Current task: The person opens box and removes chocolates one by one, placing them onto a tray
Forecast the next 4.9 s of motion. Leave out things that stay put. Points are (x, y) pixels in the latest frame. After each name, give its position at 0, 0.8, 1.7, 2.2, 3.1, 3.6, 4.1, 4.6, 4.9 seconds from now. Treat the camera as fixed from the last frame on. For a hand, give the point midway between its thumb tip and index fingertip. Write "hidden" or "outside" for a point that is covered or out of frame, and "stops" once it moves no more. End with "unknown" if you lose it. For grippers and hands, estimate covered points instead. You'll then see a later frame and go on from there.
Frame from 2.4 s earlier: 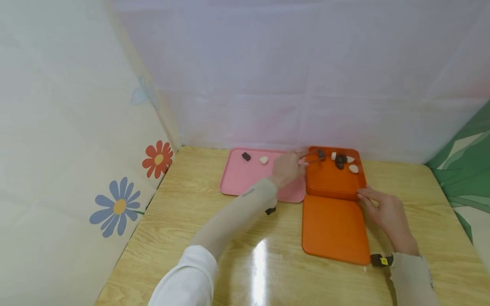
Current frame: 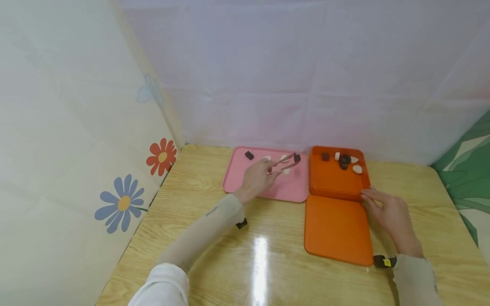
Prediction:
metal tongs: (284, 163) (271, 167) (263, 171) (261, 172) (258, 171) (257, 172) (260, 168) (275, 160) (282, 155)
dark oval chocolate: (297, 158) (284, 162) (275, 166) (272, 167) (270, 167) stops
left hand: (272, 167) (260, 172) (251, 176) (248, 176) (246, 177) (244, 181) (247, 174) (264, 168) (272, 160)

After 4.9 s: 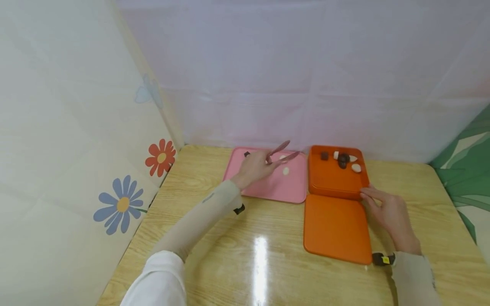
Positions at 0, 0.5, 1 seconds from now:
metal tongs: (281, 155) (295, 147) (310, 141)
left hand: (271, 160) (282, 153) (297, 145)

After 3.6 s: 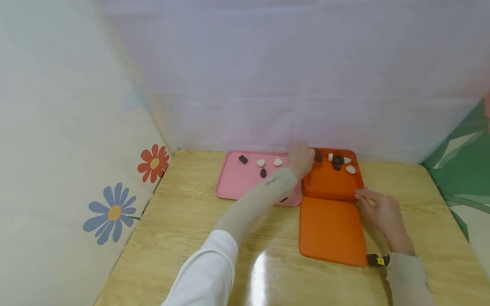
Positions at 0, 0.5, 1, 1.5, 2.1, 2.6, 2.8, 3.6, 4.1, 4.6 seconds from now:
metal tongs: (316, 157) (317, 158) (316, 158) (317, 158) (317, 156) (317, 154) (315, 154) (303, 156) (288, 163) (277, 167)
brown square chocolate: (319, 158) (319, 158) (319, 157) (320, 158) (323, 157) (325, 154) (324, 154) (314, 153) (300, 159) (290, 164)
left hand: (301, 160) (302, 159) (302, 163) (302, 159) (302, 161) (304, 160) (301, 162) (290, 160) (274, 170) (266, 170)

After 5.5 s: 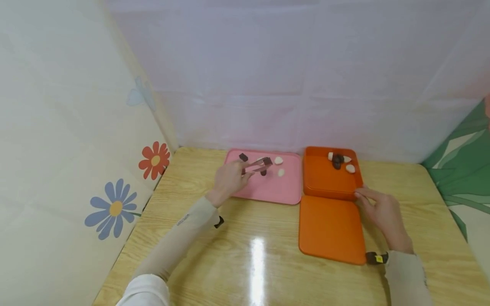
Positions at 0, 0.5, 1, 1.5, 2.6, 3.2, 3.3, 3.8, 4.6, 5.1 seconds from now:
metal tongs: (254, 167) (246, 167) (240, 169) (237, 170) (237, 170) (261, 162) (264, 161) (280, 155) (303, 151) (316, 154)
brown square chocolate: (267, 162) (258, 162) (251, 163) (248, 165) stops
left hand: (244, 169) (236, 171) (230, 172) (227, 174) (227, 175) (249, 169) (253, 168) (270, 158) (291, 156) (303, 158)

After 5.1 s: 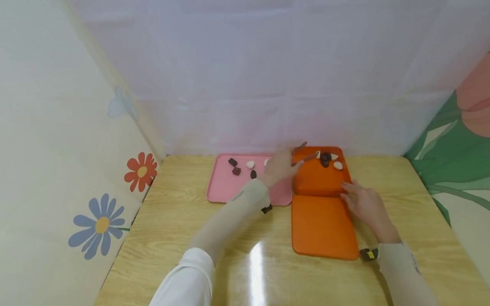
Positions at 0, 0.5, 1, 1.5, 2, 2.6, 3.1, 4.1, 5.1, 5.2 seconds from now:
metal tongs: (303, 154) (311, 155) (315, 157) (317, 159) (317, 158) (317, 158) (316, 156) (304, 151) (270, 164) (264, 165)
white chocolate: (318, 155) (318, 155) (318, 155) (318, 155) (318, 155) (317, 154) (318, 151) (307, 145) (276, 154) (271, 156)
left hand: (291, 158) (299, 161) (303, 166) (307, 168) (307, 169) (306, 171) (307, 166) (294, 158) (258, 174) (255, 175)

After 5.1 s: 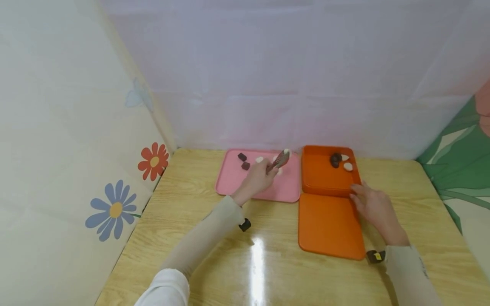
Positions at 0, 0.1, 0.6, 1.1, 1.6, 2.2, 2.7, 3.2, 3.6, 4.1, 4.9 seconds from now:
metal tongs: (279, 161) (273, 162) (262, 171) (255, 178) (244, 179) (238, 181) (235, 183) (235, 180) (236, 179) (231, 179) (252, 170)
white chocolate: (286, 151) (281, 152) (269, 160) (261, 169) (249, 170) (244, 173) (242, 178) (240, 175) (239, 173) (239, 173) hidden
left hand: (267, 170) (264, 171) (250, 181) (242, 187) (230, 191) (227, 192) (223, 194) (222, 192) (224, 190) (220, 189) (239, 179)

